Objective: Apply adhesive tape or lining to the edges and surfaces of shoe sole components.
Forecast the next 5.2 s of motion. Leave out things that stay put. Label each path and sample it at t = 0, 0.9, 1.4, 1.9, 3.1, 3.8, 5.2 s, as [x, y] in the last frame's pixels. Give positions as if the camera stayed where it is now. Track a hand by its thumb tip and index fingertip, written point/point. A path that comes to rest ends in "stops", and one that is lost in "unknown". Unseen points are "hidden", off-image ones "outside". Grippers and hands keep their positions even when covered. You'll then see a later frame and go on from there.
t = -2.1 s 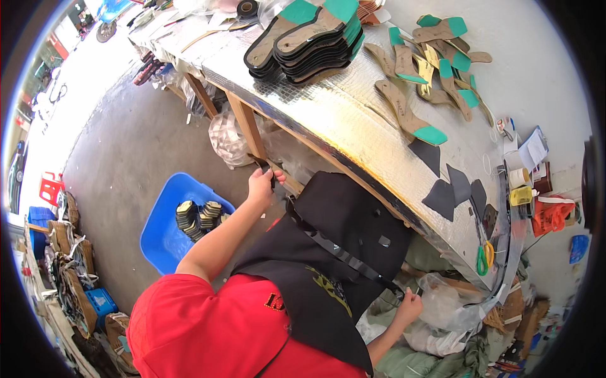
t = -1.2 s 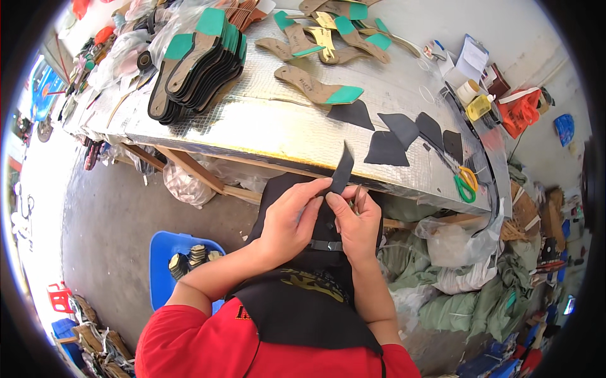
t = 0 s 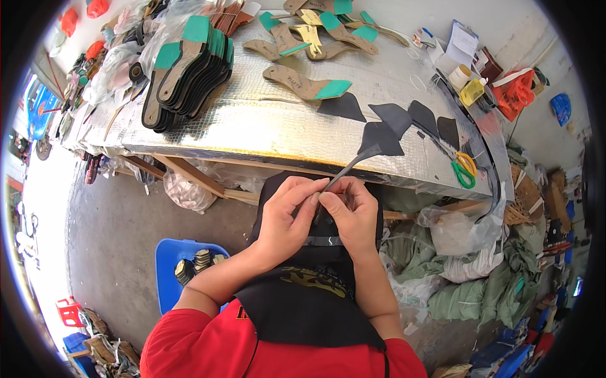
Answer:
black edging strip: [343, 172] [335, 168] [364, 232] [412, 298] [373, 166] [354, 173] [336, 198]
brown insole with green toe: [306, 85] [306, 85] [306, 85] [306, 85] [332, 173] [325, 182] [314, 169]
small thread snips: [348, 199] [339, 207] [507, 241] hidden hidden hidden [334, 228]
clear backing film strip: [322, 241] [319, 242] [257, 222] [284, 261] stops
left hand: [315, 198]/[324, 182] [316, 195]/[320, 183] [153, 197]/[155, 195] [196, 213]/[193, 223] [347, 163]/[352, 162] [337, 164]/[345, 168] [334, 172]/[339, 174]
right hand: [322, 194]/[327, 194] [318, 197]/[327, 191] [530, 228]/[528, 222] [546, 284]/[544, 277] [371, 185]/[371, 175] [357, 192]/[358, 179] [335, 220]/[337, 212]

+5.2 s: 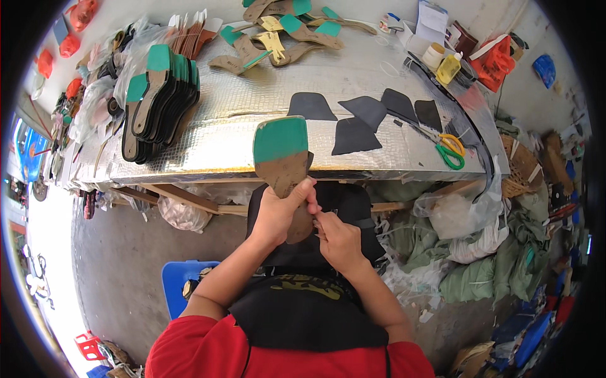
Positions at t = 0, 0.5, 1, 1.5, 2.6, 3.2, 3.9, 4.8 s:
black edging strip: [313, 203] [324, 223] [318, 211] [295, 204] [339, 188] [352, 220] [322, 218] [290, 217]
brown insole with green toe: [289, 178] [304, 200] [300, 186] [267, 153] [281, 214] [306, 210] [291, 206] [241, 216]
small thread snips: [318, 232] [315, 237] [311, 242] [308, 246] [349, 217] hidden hidden [332, 209]
left hand: [305, 178]/[312, 179] [324, 208]/[328, 215] [318, 204]/[324, 205] [284, 151]/[294, 160] [301, 206]/[293, 209] [319, 186]/[316, 186] [293, 167]/[308, 180] [220, 172]/[238, 200]
right hand: [318, 225]/[318, 216] [326, 188]/[321, 190] [325, 198]/[320, 189] [313, 245]/[309, 230] [355, 212]/[351, 201] [314, 209]/[318, 204] [321, 225]/[315, 231] [312, 215]/[302, 211]

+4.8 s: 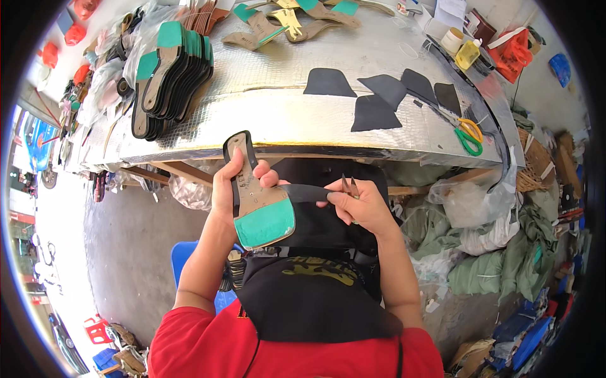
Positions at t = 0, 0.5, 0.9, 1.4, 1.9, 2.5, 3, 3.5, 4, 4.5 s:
black edging strip: [308, 193] [341, 195] [339, 201] [352, 207] stops
brown insole with green toe: [255, 193] [266, 196] [264, 200] [272, 203] [289, 204] [293, 221] [293, 217] [289, 216] [311, 201] [240, 113]
small thread snips: [350, 187] [321, 233] [311, 232] [315, 187] [320, 210] [317, 220] [314, 228] [311, 225] [341, 194] [359, 165]
left hand: [234, 145]/[253, 175] [232, 162]/[257, 180] [235, 168]/[259, 185] [252, 174]/[272, 203] [299, 189]/[296, 196] [285, 157]/[308, 167] [304, 173]/[293, 170] [278, 146]/[297, 173] [288, 204]/[280, 141] [228, 147]/[210, 135]
right hand: [330, 193]/[319, 188] [318, 201]/[307, 219] [307, 185]/[297, 203] [311, 186]/[307, 202] [308, 213]/[310, 220] [303, 195]/[306, 201] [305, 224]/[312, 230] [302, 222]/[313, 230] [327, 196]/[340, 206] [346, 167]/[339, 178]

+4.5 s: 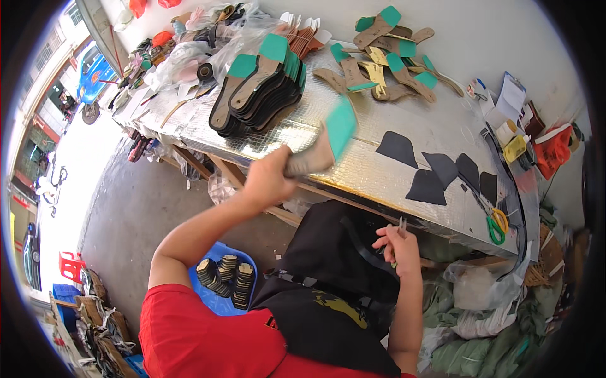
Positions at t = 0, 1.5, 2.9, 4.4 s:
black edging strip: [362, 248] [359, 238] [375, 235] [403, 216]
brown insole with green toe: [320, 149] [259, 67] stops
brown insole with green toe: hidden hidden [384, 133] [372, 224]
brown insole with green toe: [339, 83] [342, 86] [349, 119] [345, 128]
small thread snips: [401, 228] [372, 245] hidden hidden
left hand: [298, 174]/[286, 157] [352, 80]/[360, 76] [345, 114]/[352, 119] [388, 202]/[400, 206]
right hand: [390, 226]/[380, 234] [357, 247]/[353, 247] [384, 184]/[382, 182] [401, 231]/[404, 218]

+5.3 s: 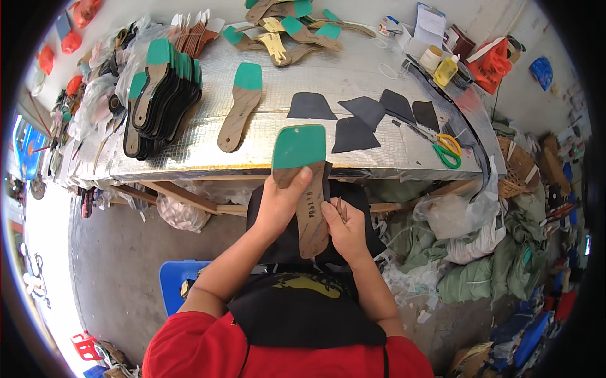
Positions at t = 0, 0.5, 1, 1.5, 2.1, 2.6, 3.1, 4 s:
black edging strip: [327, 189] [317, 201] [327, 213] [307, 197] [298, 210] [357, 230] [345, 185] [335, 201]
brown insole with green toe: [306, 189] [294, 178] [309, 197] [288, 167] [265, 138] [305, 198] [306, 213] [311, 205]
small thread snips: [340, 209] [321, 234] [343, 189] [321, 215] hidden hidden hidden hidden
left hand: [307, 170]/[313, 164] [311, 183]/[316, 190] [326, 210]/[330, 216] [304, 183]/[310, 182] [274, 131]/[292, 138] [319, 196]/[310, 177] [320, 195]/[317, 198] [313, 163]/[328, 177]
right hand: [325, 204]/[322, 217] [319, 228]/[320, 221] [329, 184]/[324, 187] [314, 213]/[309, 215] [287, 230]/[290, 225] [369, 187]/[362, 183] [329, 208]/[335, 204] [346, 215]/[345, 212]

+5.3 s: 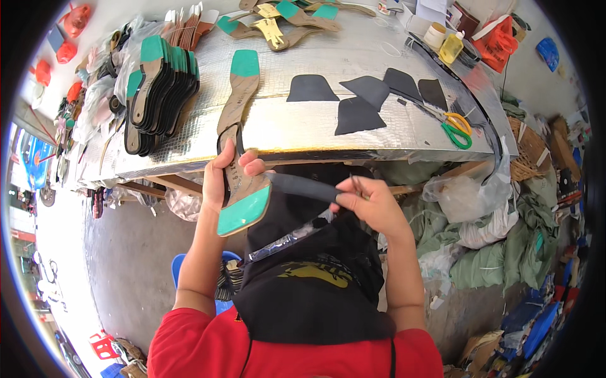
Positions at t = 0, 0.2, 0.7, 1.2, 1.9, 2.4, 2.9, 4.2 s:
black edging strip: [305, 188] [297, 180] [343, 216] [357, 223] [357, 223] [357, 223] [357, 223] hidden
brown insole with green toe: [241, 187] [248, 182] [266, 196] [273, 198] [291, 202] [299, 224] [297, 223] [327, 163]
small thread snips: [358, 187] [344, 202] [308, 237] [315, 207] [321, 207] [320, 219] [319, 231] [354, 177]
left hand: [226, 137]/[236, 160] [212, 146]/[236, 167] [233, 163]/[259, 182] [244, 160]/[266, 181] [302, 185]/[297, 189] [291, 171]/[301, 176] [278, 157]/[291, 181] [310, 185]/[328, 203]
right hand: [339, 196]/[335, 195] [353, 171]/[346, 168] [311, 195]/[299, 197] [317, 187]/[299, 194] [307, 209]/[313, 215] [311, 183]/[310, 192] [308, 231]/[307, 229] [325, 181]/[332, 182]

